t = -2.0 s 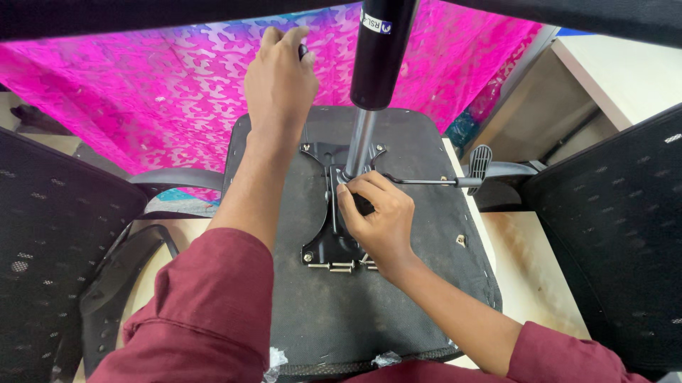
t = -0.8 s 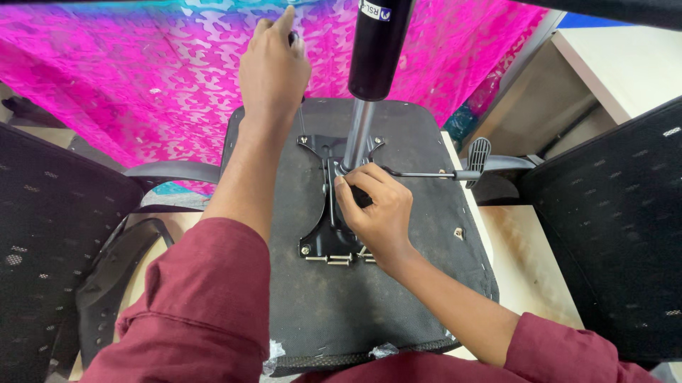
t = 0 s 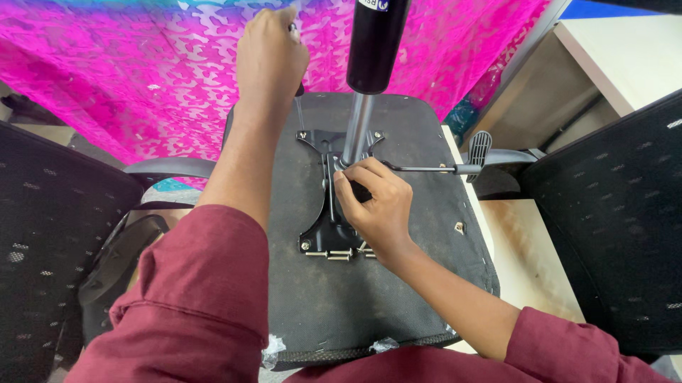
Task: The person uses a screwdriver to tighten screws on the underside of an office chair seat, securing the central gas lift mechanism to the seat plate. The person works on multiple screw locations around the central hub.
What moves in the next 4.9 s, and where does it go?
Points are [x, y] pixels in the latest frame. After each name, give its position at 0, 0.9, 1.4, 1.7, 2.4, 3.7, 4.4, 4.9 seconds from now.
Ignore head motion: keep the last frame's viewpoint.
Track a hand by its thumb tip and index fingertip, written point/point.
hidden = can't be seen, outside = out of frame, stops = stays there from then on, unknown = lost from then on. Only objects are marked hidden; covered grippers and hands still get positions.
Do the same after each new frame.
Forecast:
left hand: [297, 29]/[290, 2] [293, 27]/[285, 8] [302, 37]/[290, 21] [301, 25]/[293, 14] [306, 25]/[298, 3] [296, 24]/[291, 12] [296, 29]/[292, 10] [306, 35]/[298, 14]

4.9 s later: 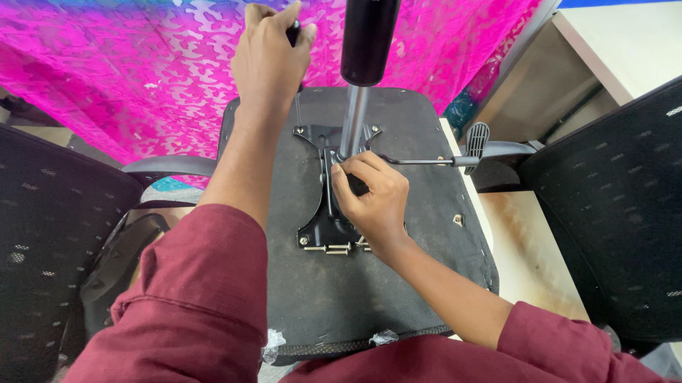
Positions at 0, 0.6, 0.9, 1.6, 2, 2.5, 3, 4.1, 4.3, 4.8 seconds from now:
left hand: [302, 29]/[294, 8] [293, 29]/outside [299, 32]/[284, 3] [296, 34]/[274, 7] [289, 28]/[270, 6] [305, 28]/[286, 15] [298, 26]/[290, 7] [297, 38]/[283, 14] [293, 31]/[286, 2] [307, 39]/[292, 11]

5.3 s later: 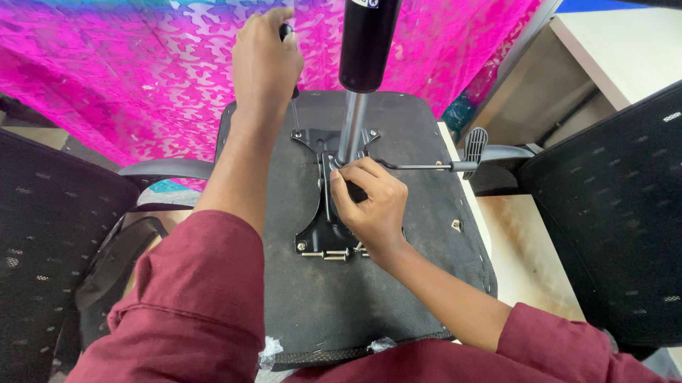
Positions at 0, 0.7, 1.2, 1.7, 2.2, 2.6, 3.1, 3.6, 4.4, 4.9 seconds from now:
black-handled screwdriver: [293, 81] [288, 80] [290, 82] [287, 79] [295, 80] [292, 77] [291, 79] [315, 195] [449, 182] [501, 216]
silver screw: [335, 257] [335, 257] [335, 257] [335, 257] [335, 257] [335, 257] [335, 257] [335, 257] [324, 263] [339, 273]
left hand: [295, 36]/[290, 16] [290, 34]/[285, 10] [288, 35]/[281, 11] [291, 33]/[278, 15] [303, 44]/[304, 22] [296, 37]/[290, 13] [297, 60]/[293, 19] [316, 172]/[320, 128] [325, 275]/[324, 260] [343, 276]/[334, 265]
right hand: [336, 173]/[338, 178] [336, 172]/[338, 180] [338, 172]/[340, 178] [337, 170]/[340, 178] [336, 171]/[338, 178] [337, 169]/[339, 175] [336, 170]/[339, 173] [325, 232]/[336, 171] [446, 176]/[472, 145] [503, 200]/[524, 180]

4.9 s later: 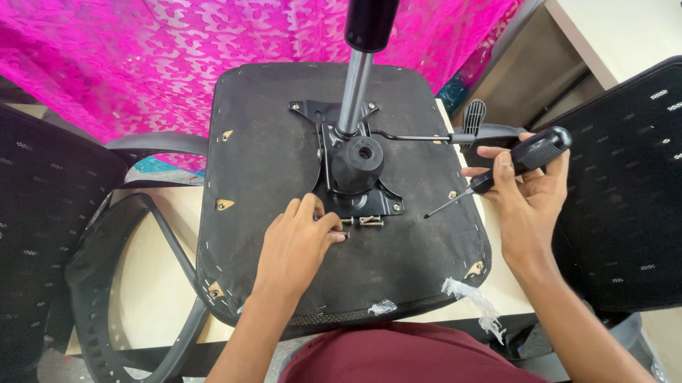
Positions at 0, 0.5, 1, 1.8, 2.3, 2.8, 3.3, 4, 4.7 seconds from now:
black-handled screwdriver: [501, 172] [548, 179] [583, 219] [579, 225] [577, 225] [570, 232] [567, 233] [561, 236] [562, 239]
silver screw: [341, 235] [463, 247] [487, 258] [485, 260] [483, 261] [482, 264] stops
left hand: [345, 237]/[336, 227] [458, 252]/[469, 241] [489, 267]/[490, 259] [492, 268]/[486, 261] [493, 266]/[484, 261] [491, 273]/[487, 266] [491, 275]/[485, 267] [487, 273]/[487, 266] [494, 277]/[489, 265]
right hand: [503, 156]/[523, 137] [551, 159]/[618, 129] [591, 204]/[657, 178] [596, 206]/[661, 189] [612, 194]/[643, 177] [627, 204]/[633, 182] [603, 200]/[614, 180] [614, 194]/[614, 179] [602, 197]/[618, 181]

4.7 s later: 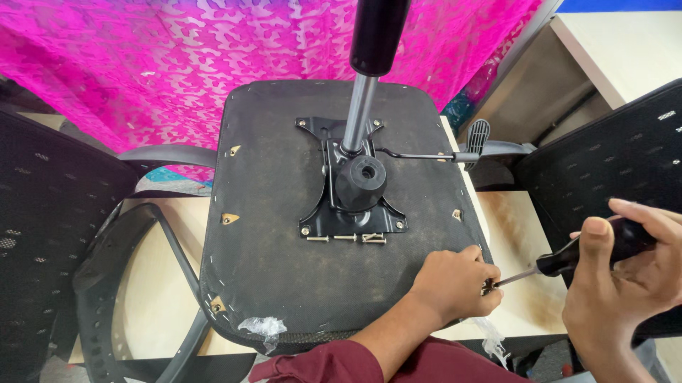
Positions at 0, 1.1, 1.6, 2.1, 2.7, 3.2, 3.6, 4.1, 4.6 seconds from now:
black-handled screwdriver: [565, 260] [567, 255] [569, 254] [567, 258] [562, 245] [557, 240] stops
left hand: [497, 296]/[493, 283] [501, 293]/[493, 282] [493, 296]/[491, 285] [557, 291]/[525, 247] [564, 271]/[554, 240] [569, 262]/[548, 235] [568, 259]/[554, 234] [560, 263]/[553, 224] [571, 262]/[554, 237]
right hand: [605, 219]/[622, 203] [631, 230]/[620, 209] [630, 218]/[632, 202] [638, 231]/[622, 212] [591, 210]/[610, 196] [617, 210]/[603, 194] [604, 196]/[605, 185] [601, 204]/[611, 195] [624, 207]/[607, 194]

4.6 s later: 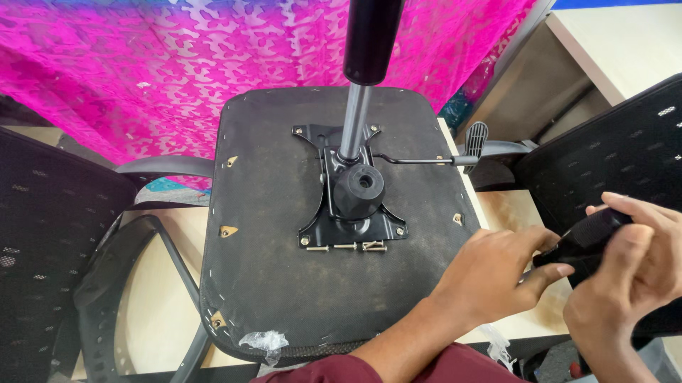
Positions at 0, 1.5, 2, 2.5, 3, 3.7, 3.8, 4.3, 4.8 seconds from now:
left hand: [573, 276]/[555, 249] [570, 279]/[562, 246] [573, 281]/[558, 231] [574, 279]/[554, 251] [570, 279]/[551, 247] [575, 286]/[547, 258] [572, 283]/[548, 252] [571, 287]/[549, 240] [567, 285]/[544, 248]
right hand: [626, 221]/[608, 207] [602, 214]/[610, 201] [602, 214]/[608, 203] [598, 220]/[599, 212] [606, 229]/[603, 209] [592, 223]/[601, 209] [593, 223]/[598, 211] [595, 229]/[604, 214] [584, 230]/[598, 216]

